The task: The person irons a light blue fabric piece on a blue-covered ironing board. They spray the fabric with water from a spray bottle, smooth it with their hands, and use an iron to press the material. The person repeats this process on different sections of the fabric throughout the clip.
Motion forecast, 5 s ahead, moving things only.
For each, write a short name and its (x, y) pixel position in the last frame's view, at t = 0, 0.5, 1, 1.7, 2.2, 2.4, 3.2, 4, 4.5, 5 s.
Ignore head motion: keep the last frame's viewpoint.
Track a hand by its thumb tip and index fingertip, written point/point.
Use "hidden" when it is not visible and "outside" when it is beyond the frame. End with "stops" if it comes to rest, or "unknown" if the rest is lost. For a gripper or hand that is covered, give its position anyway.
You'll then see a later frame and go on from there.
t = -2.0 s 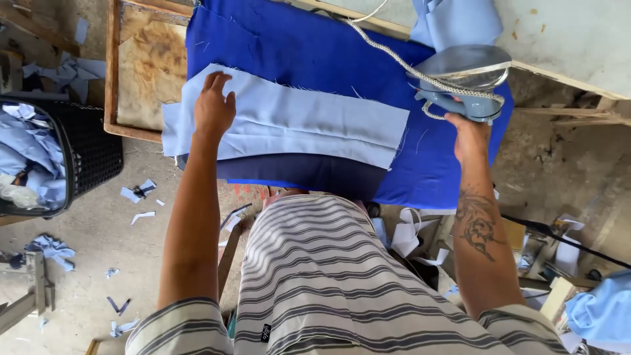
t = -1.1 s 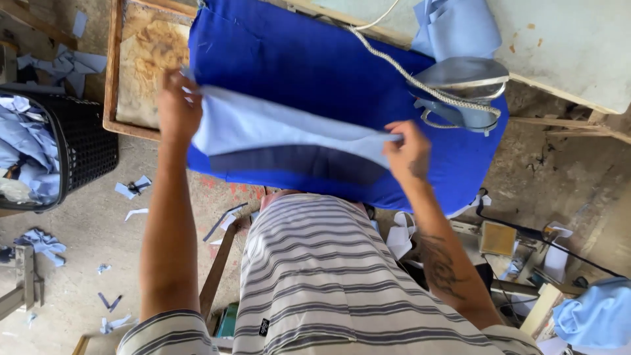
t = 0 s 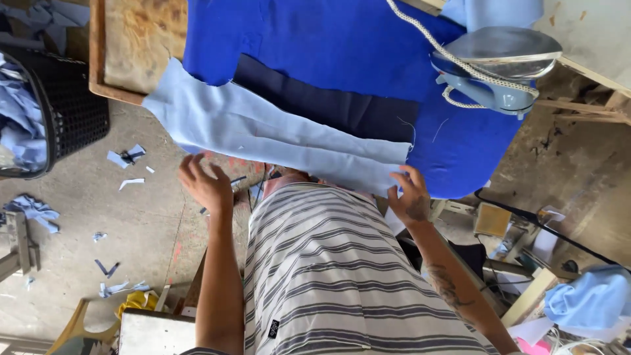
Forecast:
light blue fabric piece with navy panel: (281, 133) (287, 133) (282, 119) stops
spray bottle with green and white trigger: hidden hidden hidden outside (368, 93) (378, 183) (454, 218) (430, 210) (405, 203) (363, 196)
left hand: (207, 164)/(202, 156) (286, 155)/(285, 116) (276, 148)/(263, 129) (243, 207)/(248, 203) (307, 188)/(291, 177) (380, 211)/(349, 167) (335, 221)/(332, 217) (332, 235)/(331, 233) (328, 231)/(324, 231) (285, 205)/(284, 200)
right hand: (394, 184)/(391, 176) (390, 174)/(394, 151) (407, 21)/outside outside (385, 86)/(383, 72) (383, 181)/(388, 170) (435, 194)/(436, 191) (410, 191)/(404, 182) (388, 183)/(378, 174) (342, 176)/(332, 164)

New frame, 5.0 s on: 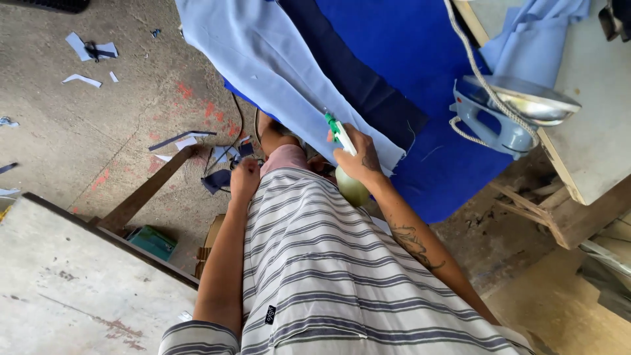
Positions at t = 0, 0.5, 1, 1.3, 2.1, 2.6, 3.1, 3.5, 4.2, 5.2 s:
spray bottle with green and white trigger: (350, 177) (327, 156) (324, 160) (335, 171) (355, 238) (358, 242) (344, 220) (340, 197) (336, 151) outside
left hand: (257, 166)/(256, 162) (264, 85)/(270, 49) (263, 88)/(272, 48) (262, 86)/(272, 46) (278, 92)/(287, 62) (332, 143)/(357, 129) (312, 127)/(334, 103) (300, 119)/(310, 101) (309, 129)/(317, 109) (364, 27)/outside
right hand: (339, 150)/(334, 135) (310, 120)/(303, 99) (311, 117)/(304, 108) (326, 138)/(322, 130) (372, 205)/(370, 194) (378, 207)/(379, 198) (355, 182)/(354, 176) (356, 161)/(363, 152) (339, 118)/(347, 91) (479, 126)/(496, 127)

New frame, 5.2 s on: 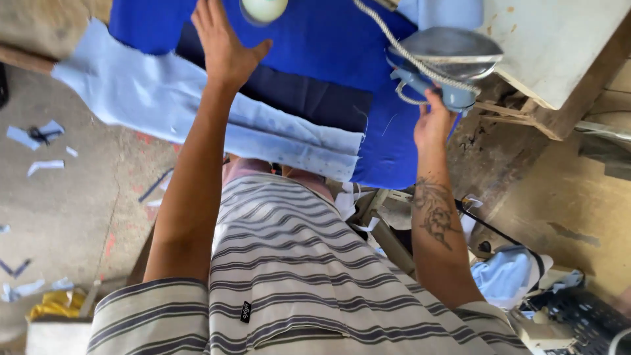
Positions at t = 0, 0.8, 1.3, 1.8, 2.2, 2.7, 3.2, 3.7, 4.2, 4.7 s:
blue and chrome clothes iron: (444, 67) (402, 182) (396, 182) (393, 181) (383, 176) (365, 169) (374, 173) (359, 171) (353, 167) (341, 163)
left hand: (272, 42)/outside (351, 170)/(358, 141) (351, 175)/(357, 142) (351, 161)/(349, 144) (328, 154)/(326, 134) (307, 150)/(303, 130) (320, 159)/(323, 130) (319, 159)/(323, 128) (295, 148)/(295, 121) (292, 146)/(293, 120)
right hand: (425, 91)/(442, 85) (401, 185)/(415, 193) (386, 187)/(402, 189) (387, 185)/(401, 184) (379, 184)/(387, 173) (362, 177)/(382, 178) (375, 183)/(389, 179) (360, 181)/(371, 175) (353, 180)/(365, 175) (339, 174)/(359, 175)

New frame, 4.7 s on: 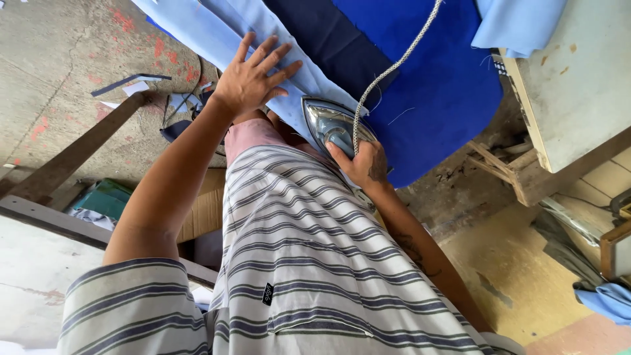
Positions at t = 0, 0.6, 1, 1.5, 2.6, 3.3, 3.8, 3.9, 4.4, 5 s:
blue and chrome clothes iron: (337, 131) (324, 121) (312, 113) (298, 104) (270, 86) (252, 69) (234, 52) (229, 49) (215, 37) (248, 66)
left hand: (289, 93)/(302, 62) (262, 67)/(275, 38) (246, 68)/(260, 24) (226, 53)/(239, 1) (205, 34)/outside (203, 27)/outside (190, 14)/outside (188, 13)/outside (184, 15)/outside (186, 15)/outside
right hand: (328, 146)/(348, 156) (314, 134)/(332, 141) (300, 125)/(318, 132) (288, 117)/(314, 133) (257, 93)/(289, 116) (239, 75)/(273, 98) (220, 59)/(256, 84) (216, 59)/(254, 83) (199, 42)/(243, 68) (243, 76)/(267, 95)

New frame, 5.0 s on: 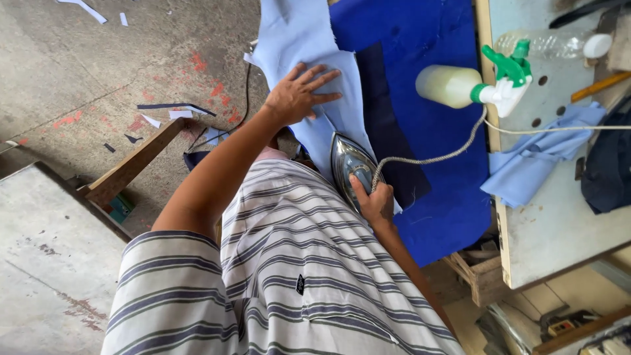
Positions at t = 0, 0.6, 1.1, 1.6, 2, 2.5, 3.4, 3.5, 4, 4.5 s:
blue and chrome clothes iron: (355, 171) (352, 156) (369, 191) (391, 230) (420, 266) (426, 279) (410, 260) (408, 256) (402, 246) (398, 244)
left hand: (313, 119)/(341, 94) (313, 122)/(339, 100) (315, 121)/(340, 99) (311, 118)/(343, 95) (343, 158)/(360, 146) (368, 231)/(398, 212) (377, 218)/(392, 202) (378, 218)/(393, 202) (371, 208)/(386, 191) (360, 193)/(377, 175)
right hand: (352, 178)/(359, 191) (341, 158)/(359, 182) (361, 192)/(375, 211) (387, 236)/(388, 240) (418, 266)/(422, 284) (417, 279)/(425, 296) (396, 257)/(407, 273) (395, 250)/(406, 267) (388, 247)/(395, 256) (389, 246)/(394, 254)

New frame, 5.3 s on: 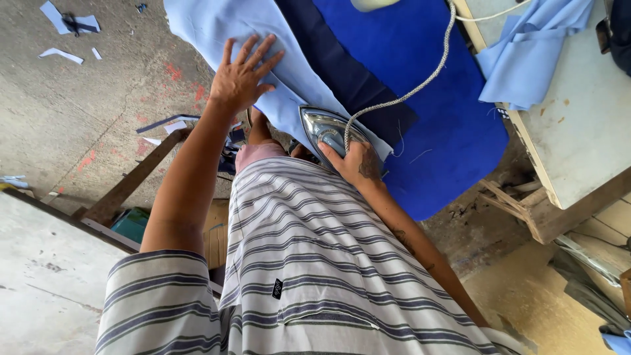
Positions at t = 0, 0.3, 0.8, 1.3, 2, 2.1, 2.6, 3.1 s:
light blue fabric piece with navy panel: (286, 74) (286, 74) (286, 74) (286, 74) (278, 87) (280, 87) (280, 102) (268, 114)
blue and chrome clothes iron: (333, 137) (312, 112) (287, 82) (427, 79) (480, 99) (479, 101) (466, 106) (466, 106)
left hand: (275, 86)/(285, 50) (265, 82)/(272, 37) (246, 79)/(258, 21) (210, 21)/(212, 3) (277, 19)/outside (275, 22)/(272, 0) (228, 98)/(232, 92) (193, 157)/(204, 148)
right hand: (320, 146)/(349, 162) (298, 123)/(327, 140) (276, 90)/(307, 113) (416, 109)/(423, 102) (438, 120)/(453, 122) (436, 121)/(451, 112) (373, 157)/(389, 139) (330, 154)/(334, 150)

